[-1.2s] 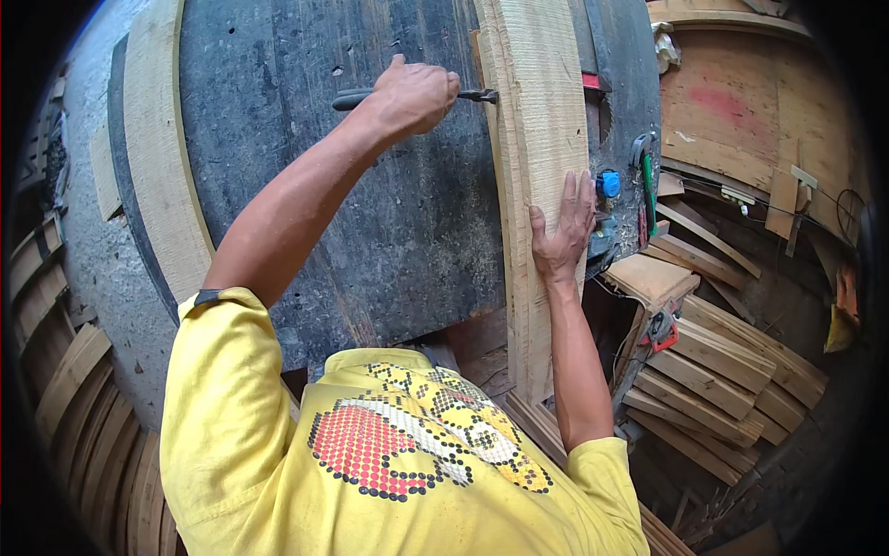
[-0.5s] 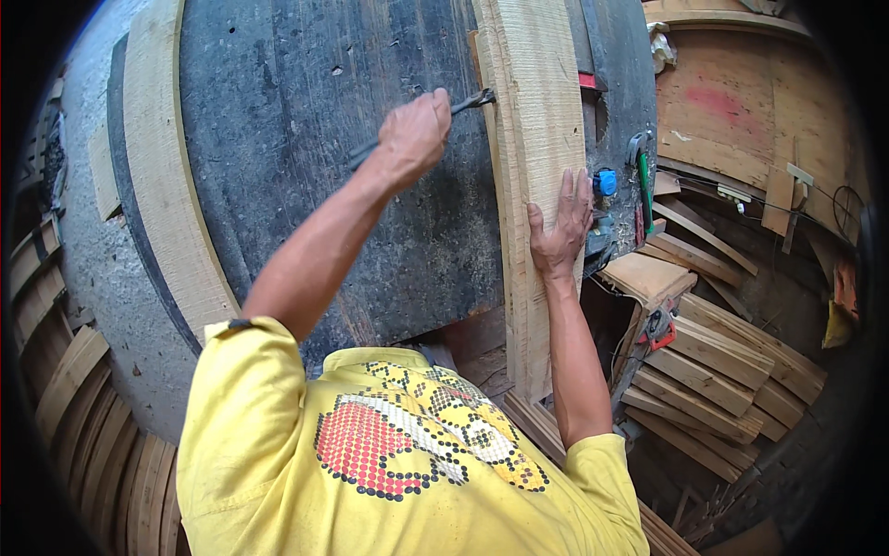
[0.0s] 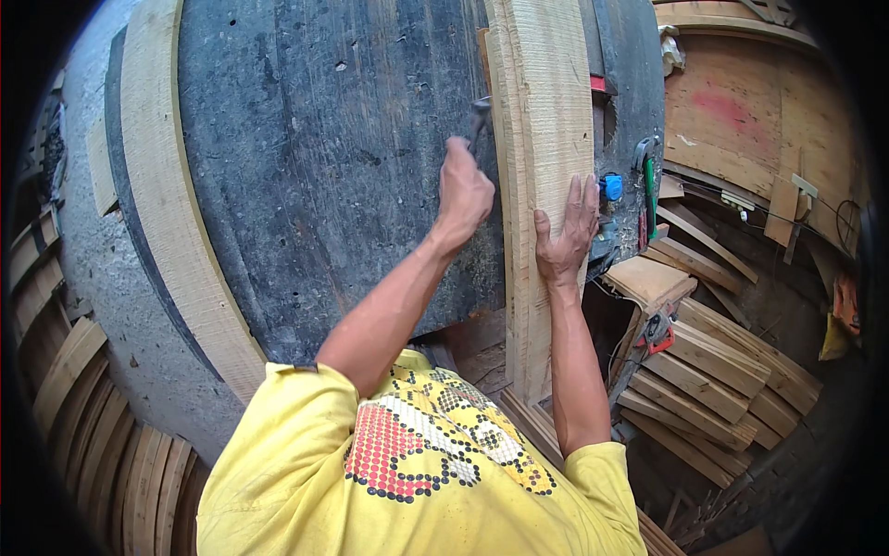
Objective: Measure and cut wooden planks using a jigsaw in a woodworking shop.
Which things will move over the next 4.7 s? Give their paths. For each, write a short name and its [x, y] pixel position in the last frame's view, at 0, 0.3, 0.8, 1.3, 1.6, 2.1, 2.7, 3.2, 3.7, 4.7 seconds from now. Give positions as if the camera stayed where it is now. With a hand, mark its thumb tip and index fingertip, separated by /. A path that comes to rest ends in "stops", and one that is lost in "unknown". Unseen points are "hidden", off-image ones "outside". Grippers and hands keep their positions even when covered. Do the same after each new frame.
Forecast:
black metal pincers: [465, 164] [441, 194] [439, 144] [435, 96] [421, 81] [361, 143] [317, 186] stops
pair of stacked wooden planks: [547, 122] [547, 122] [547, 122] [547, 122] [547, 122] [547, 122] [546, 236] [543, 274] [524, 310] [429, 256]
left hand: [469, 172]/[468, 159] [444, 193]/[441, 166] [448, 138]/[452, 132] [461, 80]/[454, 81] [439, 63]/[436, 67] [371, 142]/[370, 121] [423, 274]/[409, 248] [529, 343]/[504, 331] [484, 375]/[463, 360] [432, 368]/[411, 371]

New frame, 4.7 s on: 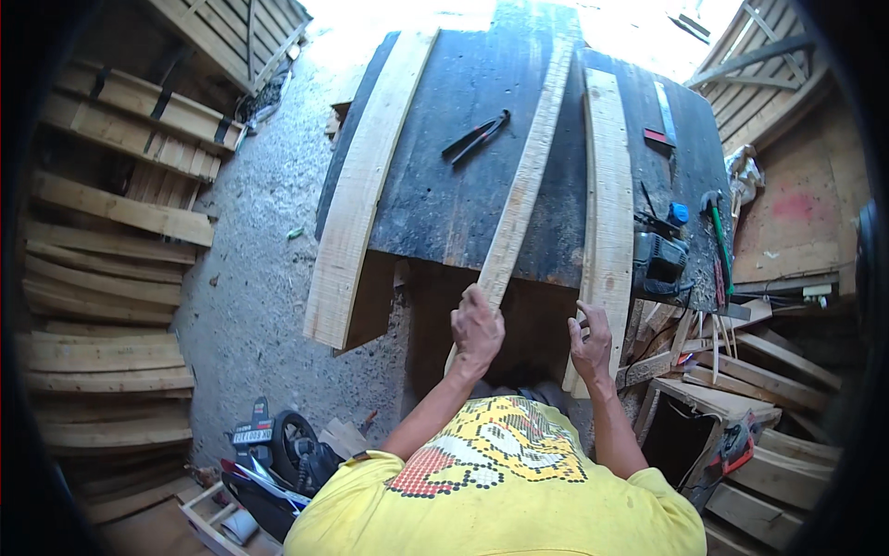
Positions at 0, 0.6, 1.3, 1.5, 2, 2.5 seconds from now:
pair of stacked wooden planks: [529, 174] [528, 170] [527, 177] [518, 195] [511, 225] [511, 225]
left hand: [497, 311]/[478, 293] [491, 325]/[454, 293] [470, 357]/[427, 332] [473, 369]/[429, 338] [467, 410]/[417, 399] [437, 392]/[405, 356]
right hand: [574, 322]/[580, 304] [601, 325]/[605, 306] [653, 316]/[656, 306] [648, 328]/[651, 319] [630, 273]/[629, 266] [613, 319]/[614, 310]

